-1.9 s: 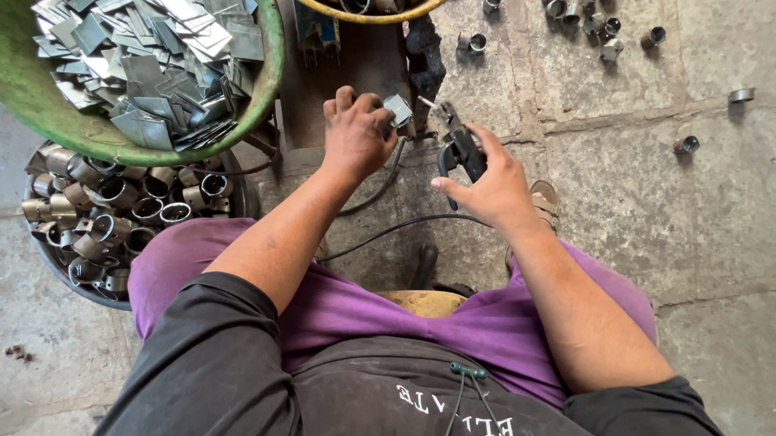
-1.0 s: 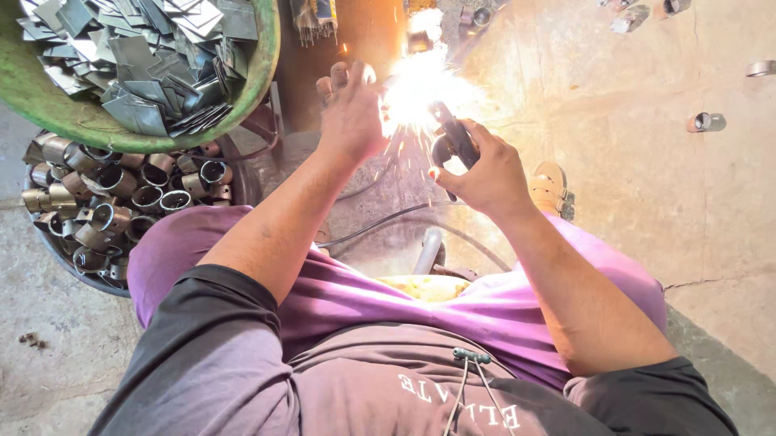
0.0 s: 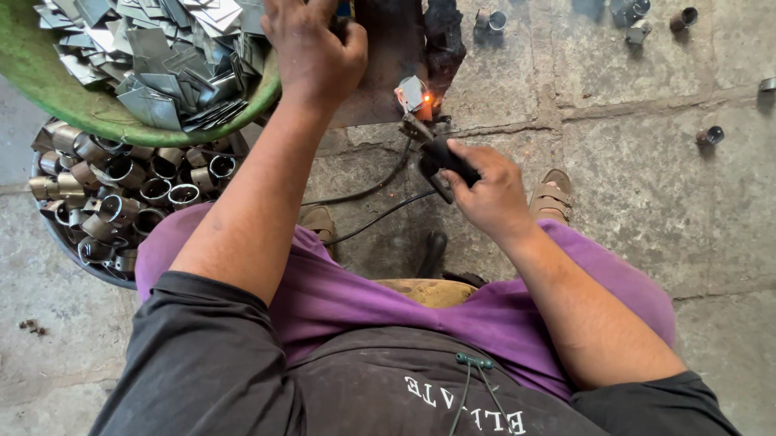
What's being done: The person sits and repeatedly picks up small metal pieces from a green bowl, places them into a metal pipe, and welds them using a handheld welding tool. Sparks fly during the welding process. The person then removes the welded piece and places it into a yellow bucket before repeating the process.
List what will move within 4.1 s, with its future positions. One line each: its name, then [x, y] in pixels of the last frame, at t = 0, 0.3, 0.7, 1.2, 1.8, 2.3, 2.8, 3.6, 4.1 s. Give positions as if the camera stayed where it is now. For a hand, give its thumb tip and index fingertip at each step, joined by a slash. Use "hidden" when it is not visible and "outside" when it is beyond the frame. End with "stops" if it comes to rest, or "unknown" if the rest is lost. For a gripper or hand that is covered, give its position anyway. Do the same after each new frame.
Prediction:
black welding electrode holder: [444, 155] [440, 157] [442, 159] [525, 106] [578, 102] [605, 92] [609, 88] [553, 96] [551, 99]
short metal pipe with square cap: [413, 94] [413, 94] [413, 94] [413, 94] [417, 86] [460, 149] outside hidden hidden
short metal pipe: hidden hidden hidden hidden hidden hidden outside [396, 83] [402, 85]
right hand: [442, 174]/[449, 141] [437, 175]/[445, 144] [439, 174]/[447, 145] [528, 110]/[529, 92] [613, 92]/[586, 87] [638, 86]/[597, 88] [645, 80]/[605, 85] [579, 86]/[564, 80] [571, 90]/[558, 83]

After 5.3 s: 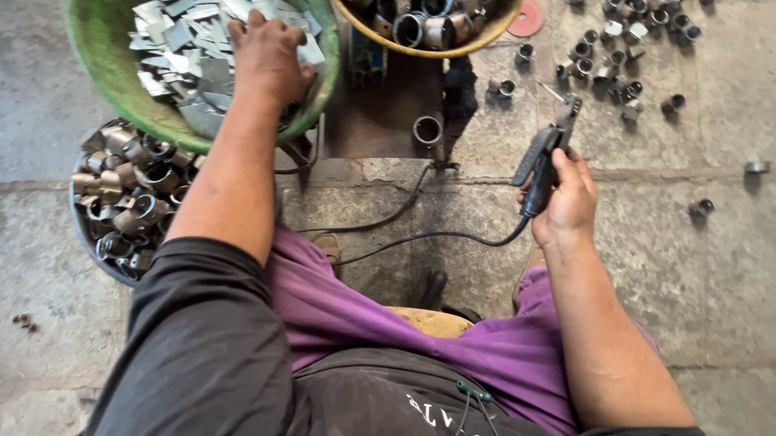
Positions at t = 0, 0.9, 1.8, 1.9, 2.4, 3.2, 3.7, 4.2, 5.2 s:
black welding electrode holder: [546, 160] [523, 159] [504, 162] [499, 165] [466, 185] [467, 186] [474, 183] [529, 149] [464, 169]
left hand: [308, 67]/[302, 43] [420, 144]/[415, 108] [416, 143]/[414, 123] [417, 143]/[412, 128] [409, 153]/[413, 126] [406, 149]/[413, 127] [411, 150]/[412, 119] [410, 152]/[419, 126] [377, 72]/[370, 60]
right hand: [559, 152]/[555, 144] [533, 155]/[531, 145] [506, 164]/[508, 149] [498, 168]/[504, 151] [465, 202]/[477, 177] [466, 201]/[479, 179] [472, 196]/[486, 174] [526, 159]/[533, 139] [468, 188]/[476, 164]

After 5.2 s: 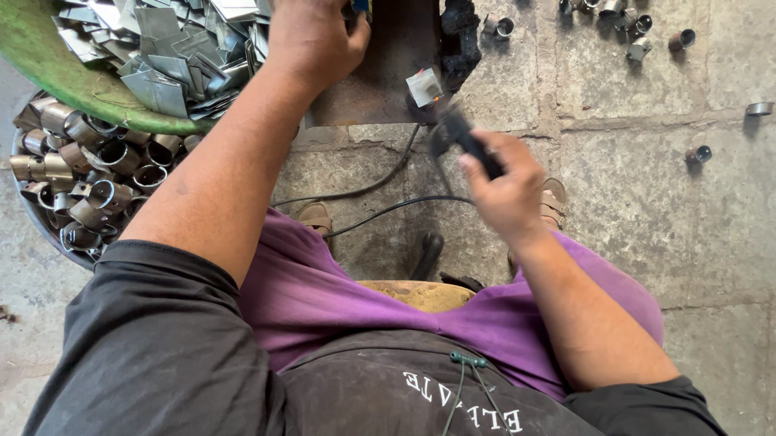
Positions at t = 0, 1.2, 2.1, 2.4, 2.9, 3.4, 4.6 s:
black welding electrode holder: [463, 137] [552, 111] [541, 117] [515, 137] [492, 148] stops
left hand: [363, 24]/[355, 9] [369, 63]/[406, 3] [417, 128]/[443, 47] [416, 120]/[443, 44] [395, 61]/[406, 16] [397, 61]/[410, 19] [402, 65]/[414, 26]
right hand: [467, 158]/[476, 132] [561, 122]/[569, 104] [552, 130]/[562, 110] [523, 146]/[526, 123] [463, 177]/[498, 136] stops

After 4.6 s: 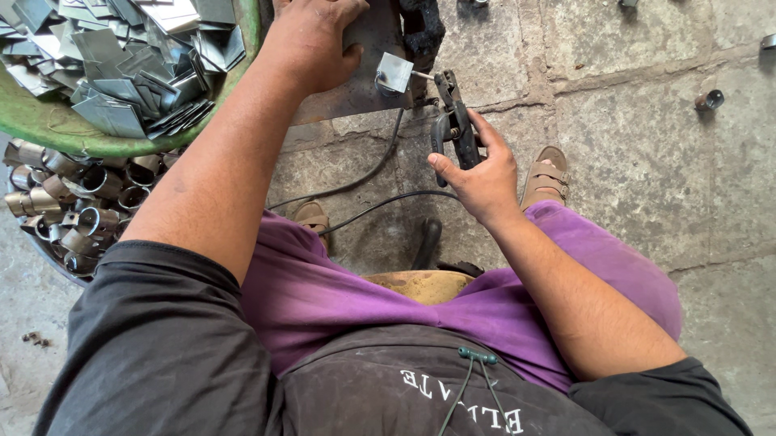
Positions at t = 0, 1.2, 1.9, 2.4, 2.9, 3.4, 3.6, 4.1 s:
black welding electrode holder: [460, 126] [508, 102] [534, 89] [604, 84] [640, 86] [686, 83] [688, 72] [590, 91]
short metal pipe: [392, 78] [402, 81] [431, 97] [470, 102] [469, 159] outside outside hidden
small square metal plate: [394, 71] [404, 76] [433, 93] [473, 96] [471, 156] outside outside hidden
left hand: [357, 50]/[363, 5] [408, 108]/[398, 26] [425, 116]/[442, 32] [462, 136]/[454, 4] [449, 183]/[487, 81] [475, 71]/outside [470, 73]/outside [437, 15]/outside
right hand: [430, 161]/[464, 111] [485, 122]/[514, 87] [514, 109]/[541, 73] [602, 81]/[623, 52] [644, 80]/[659, 50] [704, 69]/[696, 61] [714, 55]/[698, 58] [609, 74]/[588, 78]

